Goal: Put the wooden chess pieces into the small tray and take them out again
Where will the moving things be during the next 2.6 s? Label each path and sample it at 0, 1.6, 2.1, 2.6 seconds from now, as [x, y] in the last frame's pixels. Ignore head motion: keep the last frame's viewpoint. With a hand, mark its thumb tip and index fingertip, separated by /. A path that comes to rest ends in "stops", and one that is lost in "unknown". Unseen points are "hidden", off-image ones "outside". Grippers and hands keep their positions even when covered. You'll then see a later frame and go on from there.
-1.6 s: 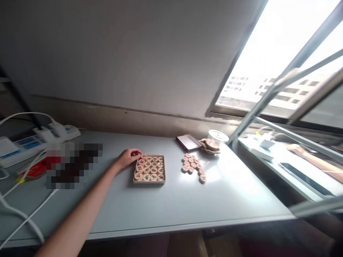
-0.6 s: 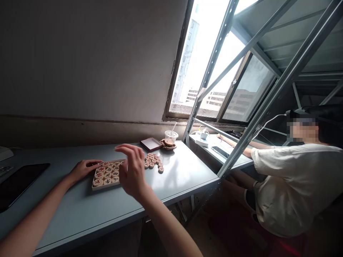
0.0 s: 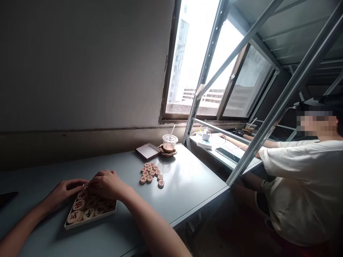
left hand: [87, 186]/[90, 184] outside outside [52, 196]/[55, 189]
right hand: [92, 188]/[90, 185] [129, 176]/[129, 175] [85, 210]/[75, 203] [110, 189]/[111, 186]

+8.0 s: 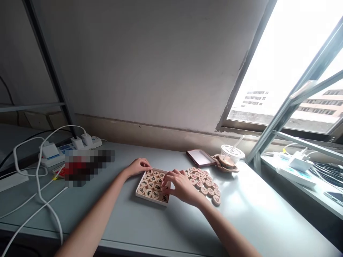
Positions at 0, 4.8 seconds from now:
left hand: [152, 169]/[151, 170] [142, 159]/[144, 162]

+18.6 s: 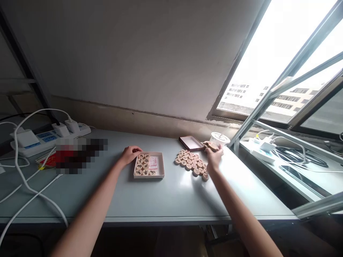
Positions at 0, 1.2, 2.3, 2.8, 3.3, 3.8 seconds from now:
round wooden chess piece: hidden hidden hidden [146, 162] [152, 158] [171, 157]

